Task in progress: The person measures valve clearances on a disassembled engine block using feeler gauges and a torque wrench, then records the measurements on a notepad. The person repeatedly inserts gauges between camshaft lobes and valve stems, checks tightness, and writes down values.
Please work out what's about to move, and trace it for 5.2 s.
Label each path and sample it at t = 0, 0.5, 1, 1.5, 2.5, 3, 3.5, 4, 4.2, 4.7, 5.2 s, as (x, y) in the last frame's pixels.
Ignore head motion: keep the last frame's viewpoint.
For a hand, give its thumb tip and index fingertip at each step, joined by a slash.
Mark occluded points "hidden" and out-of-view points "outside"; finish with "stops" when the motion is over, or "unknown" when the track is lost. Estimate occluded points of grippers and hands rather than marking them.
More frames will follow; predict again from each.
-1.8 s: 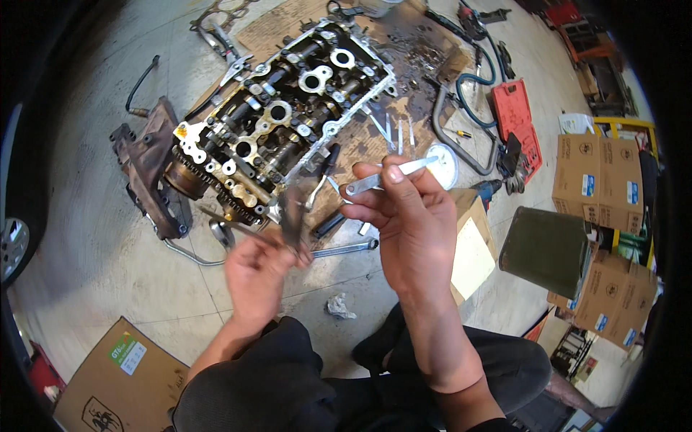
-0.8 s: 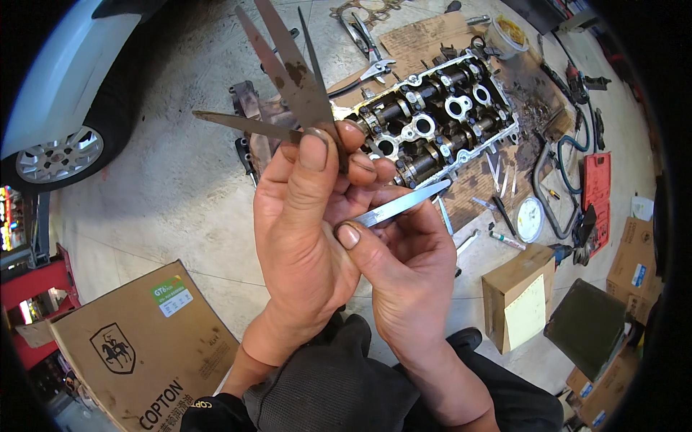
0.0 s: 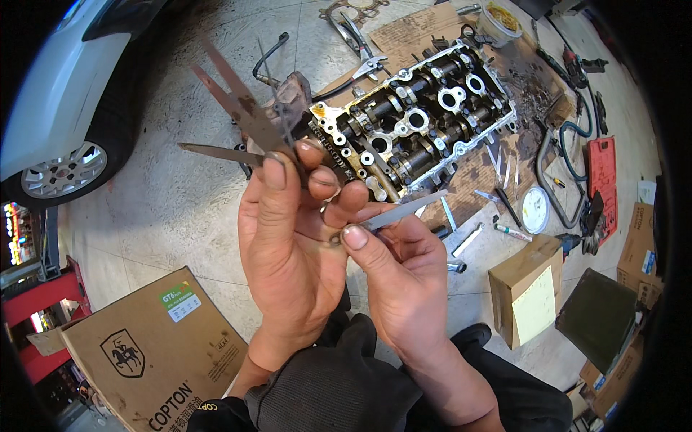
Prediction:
fanned bunch of feeler gauges: (254, 119) (288, 150) (343, 149) (340, 143) (353, 147) (341, 174) (350, 186) (365, 187) (367, 190) (344, 180) (315, 176)
single feeler gauge blade: (391, 215) (428, 223) (400, 245) (386, 245) (392, 247) (363, 244) (364, 261) (374, 265) (377, 266) (359, 253) (332, 253)
single feeler gauge blade: (487, 195) (487, 195) (487, 195) (487, 195) (487, 195) (487, 195) (483, 195) (488, 191) (485, 192) (441, 162) hidden
left hand: (256, 166)/(299, 157) (301, 190)/(321, 181) (355, 187)/(341, 186) (347, 183)/(339, 187) (359, 194)/(349, 194) (347, 200)/(340, 200) (349, 215)/(343, 213) (363, 222)/(356, 216) (366, 223)/(359, 218) (346, 210)/(341, 210) (322, 206)/(319, 203)
right hand: (354, 233)/(352, 212) (389, 233)/(389, 219) (385, 237)/(362, 254) (404, 226)/(363, 260) (406, 231)/(368, 259) (420, 241)/(416, 224) (500, 205)/(500, 197) (487, 204)/(490, 199) (479, 204)/(480, 200) (450, 179)/(446, 179) (409, 141)/(408, 139)

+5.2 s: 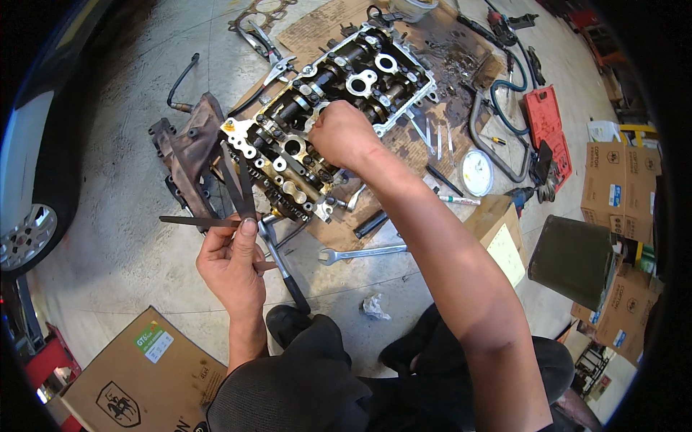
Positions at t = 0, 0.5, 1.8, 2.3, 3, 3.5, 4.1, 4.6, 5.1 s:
fanned bunch of feeler gauges: (231, 194) (237, 191) (75, 248) (47, 341) hidden hidden hidden (72, 325) (107, 354)
single feeler gauge blade: (265, 266) (267, 264) hidden hidden hidden hidden hidden (130, 429) hidden
single feeler gauge blade: (439, 141) (439, 141) (439, 141) (433, 138) hidden hidden hidden (414, 156) (400, 148)
left hand: (243, 223)/(242, 220) (249, 219)/(246, 217) (102, 288)/(101, 280) (104, 329)/(110, 324) unknown
right hand: (323, 136)/(323, 134) (319, 135)/(321, 137) (411, 192)/(411, 191) (442, 153)/(441, 153) (321, 131)/(323, 133) (304, 139)/(304, 144) (299, 136)/(299, 132) (409, 167)/(411, 157) (394, 164)/(393, 158)

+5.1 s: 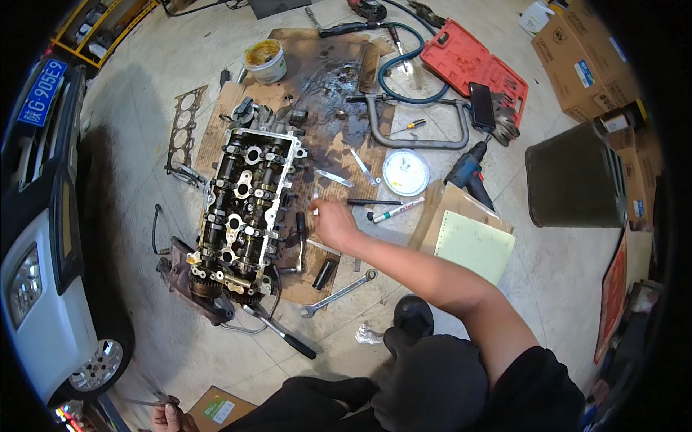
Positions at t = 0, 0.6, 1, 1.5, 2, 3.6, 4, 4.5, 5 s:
fanned bunch of feeler gauges: (155, 397) (123, 376) (101, 356) hidden hidden hidden (153, 400) stops
pair of feeler gauge blades: (361, 165) (361, 165) (361, 165) (361, 165) (361, 165) (337, 167) (326, 180) (323, 186) (325, 180)
left hand: (168, 405)/(173, 413) (144, 417)/(146, 407) (128, 378)/(127, 350) unknown
right hand: (317, 217)/(318, 212) (359, 242)/(358, 236) (342, 292)/(341, 285) (341, 295)/(340, 287) (327, 268)/(330, 264) (348, 161)/(350, 161) (336, 179)/(333, 179) (333, 174)/(334, 183) (336, 171)/(336, 181)

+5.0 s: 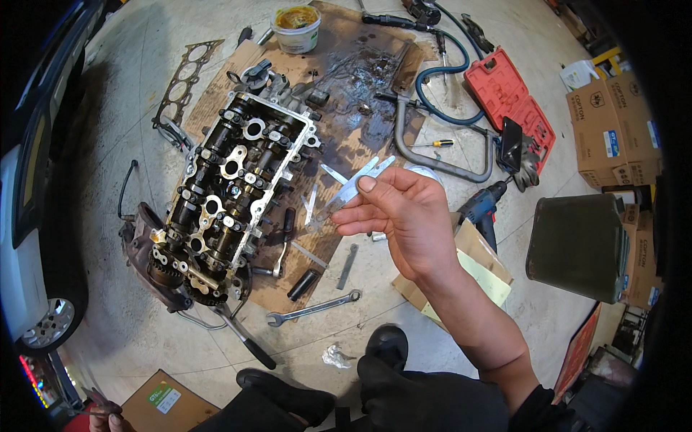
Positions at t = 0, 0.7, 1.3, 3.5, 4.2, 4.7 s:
fanned bunch of feeler gauges: (94, 399) (92, 395) hidden (170, 155) (181, 150) (201, 149)
single feeler gauge blade: hidden hidden (136, 411) (188, 258) (202, 257) (221, 262)
pair of feeler gauge blades: (350, 190) (350, 191) (336, 211) (320, 257) (322, 252) (327, 255)
left hand: (113, 413)/(110, 407) (111, 410)/(109, 403) (134, 362)/(129, 356) (193, 193)/(225, 191) (206, 193)/(241, 193) (225, 186)/(262, 191)
right hand: (365, 180)/(360, 193) (366, 180)/(366, 179) (370, 198)/(360, 202) (340, 252)/(338, 240) (347, 246)/(339, 237) (343, 233)/(334, 236)

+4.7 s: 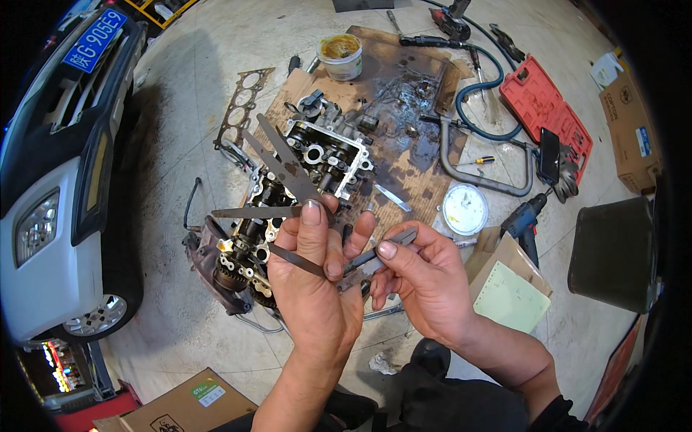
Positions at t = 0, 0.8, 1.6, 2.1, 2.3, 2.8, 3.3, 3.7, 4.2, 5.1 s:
fanned bunch of feeler gauges: (282, 178) (280, 256) (174, 287) (75, 293) (92, 307) (292, 256) (321, 280) (334, 336) (311, 345) (386, 302)
single feeler gauge blade: (296, 260) hidden (160, 392) (105, 404) (131, 420) hidden hidden hidden (316, 407) hidden
pair of feeler gauge blades: (376, 259) (408, 181) stops
black pen: hidden (428, 233) (428, 233) (428, 233) (428, 233) (428, 233) (428, 233) (428, 233) (427, 232) (531, 303)
left hand: (302, 205)/(329, 210) (279, 294)/(273, 292) (162, 343)/(177, 323) (91, 337)/(115, 323) (110, 350)/(131, 333) (306, 285)/(297, 297) (322, 314)/(312, 311) (340, 363)/(335, 363) (320, 371)/(324, 373) (394, 317)/(394, 322)
right hand: (389, 242)/(383, 245) (406, 180)/(414, 178) (472, 196)/(480, 213) (526, 204)/(526, 164) (484, 217)/(487, 191) (583, 258)/(582, 246) (560, 275)/(561, 272) (517, 226)/(516, 219) (442, 256)/(437, 254) (527, 298)/(531, 299)

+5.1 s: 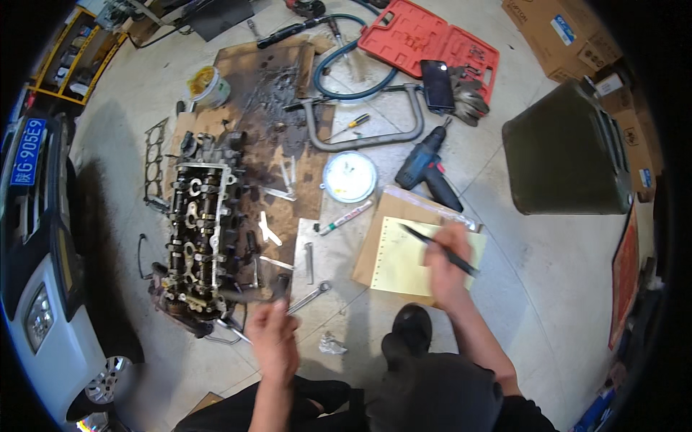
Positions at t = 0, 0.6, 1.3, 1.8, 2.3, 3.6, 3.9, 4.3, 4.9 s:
fanned bunch of feeler gauges: (265, 292) (362, 219) (360, 218) (359, 219) (359, 221) (361, 212) (362, 212) (358, 210) (355, 225)
black pen: (438, 248) (438, 269) (433, 268) stops
left hand: (278, 303)/(280, 308) (365, 242)/(366, 247) (363, 240)/(365, 246) (362, 240)/(362, 244) (362, 240)/(365, 246) (363, 230)/(367, 235) (363, 230)/(366, 234) (359, 230)/(363, 236) (359, 245)/(361, 249)
right hand: (431, 244)/(436, 245) (422, 256)/(427, 254) (416, 255)/(422, 253) unknown

